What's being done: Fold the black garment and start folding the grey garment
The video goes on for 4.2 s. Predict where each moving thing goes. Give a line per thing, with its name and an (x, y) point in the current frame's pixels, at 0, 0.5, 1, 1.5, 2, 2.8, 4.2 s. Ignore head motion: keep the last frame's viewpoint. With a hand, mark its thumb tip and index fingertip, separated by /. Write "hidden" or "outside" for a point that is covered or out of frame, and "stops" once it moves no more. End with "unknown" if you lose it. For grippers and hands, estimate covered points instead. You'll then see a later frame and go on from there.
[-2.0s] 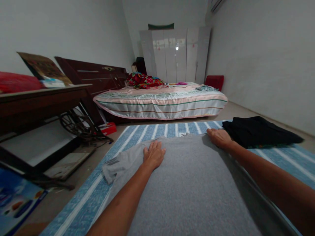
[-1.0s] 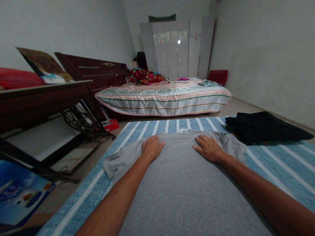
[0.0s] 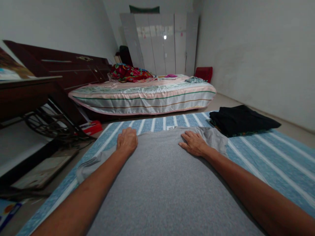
grey T-shirt: (167, 167) (169, 167) (170, 168) (171, 171) (174, 167) (172, 167) (170, 175)
left hand: (137, 136)/(136, 134) (158, 141)/(153, 135) (160, 140)/(154, 135) (174, 139)/(171, 136) (199, 134)/(196, 131) (201, 134)/(192, 128) (230, 162)/(216, 146)
right hand: (180, 143)/(182, 137) (180, 142)/(183, 136) (188, 131)/(190, 130) (225, 141)/(227, 144) (225, 136)/(224, 138) (227, 141)/(225, 136) (221, 150)/(220, 148)

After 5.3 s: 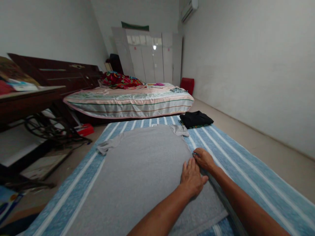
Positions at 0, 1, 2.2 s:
grey T-shirt: (149, 165) (147, 177) (152, 173)
left hand: (209, 177)/(199, 162) outside/(226, 197) outside/(162, 215)
right hand: (195, 154)/(193, 154) (203, 173)/(200, 171) (208, 183)/(207, 178)

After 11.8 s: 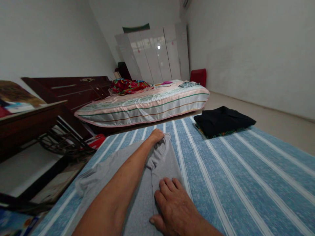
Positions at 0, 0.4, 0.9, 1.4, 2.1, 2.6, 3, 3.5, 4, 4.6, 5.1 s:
grey T-shirt: (138, 182) (138, 182) (138, 180) (139, 179) (140, 181) (140, 184) (141, 186) (143, 187) (143, 185) (142, 185) (140, 182)

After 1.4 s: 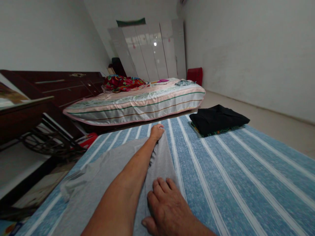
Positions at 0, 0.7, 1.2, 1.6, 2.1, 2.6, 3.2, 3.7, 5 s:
grey T-shirt: (130, 181) (131, 182) (132, 186) (133, 188) (135, 189) (135, 187) (133, 187) (131, 184) (132, 184)
left hand: (163, 130)/(165, 128) (160, 133)/(164, 128) (158, 136)/(157, 132) (157, 141)/(157, 140) (158, 140)/(158, 138) (159, 138)/(153, 138) (146, 155)/(139, 155) (146, 145)/(145, 146) (164, 148)/(163, 146)

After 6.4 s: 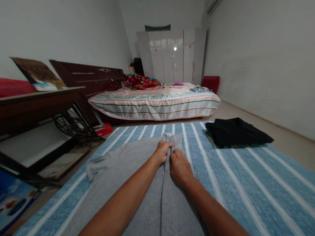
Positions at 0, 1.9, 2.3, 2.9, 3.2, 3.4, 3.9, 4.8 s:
left hand: (174, 146)/(173, 144) (180, 142)/(180, 143) (179, 142)/(181, 140) (180, 144)/(177, 140) (180, 142)/(179, 138) (181, 143)/(180, 139) (182, 141)/(179, 136) (182, 136)/(178, 134)
right hand: (175, 162)/(170, 157) (174, 162)/(174, 152) (174, 161)/(175, 152) (174, 161)/(174, 155) stops

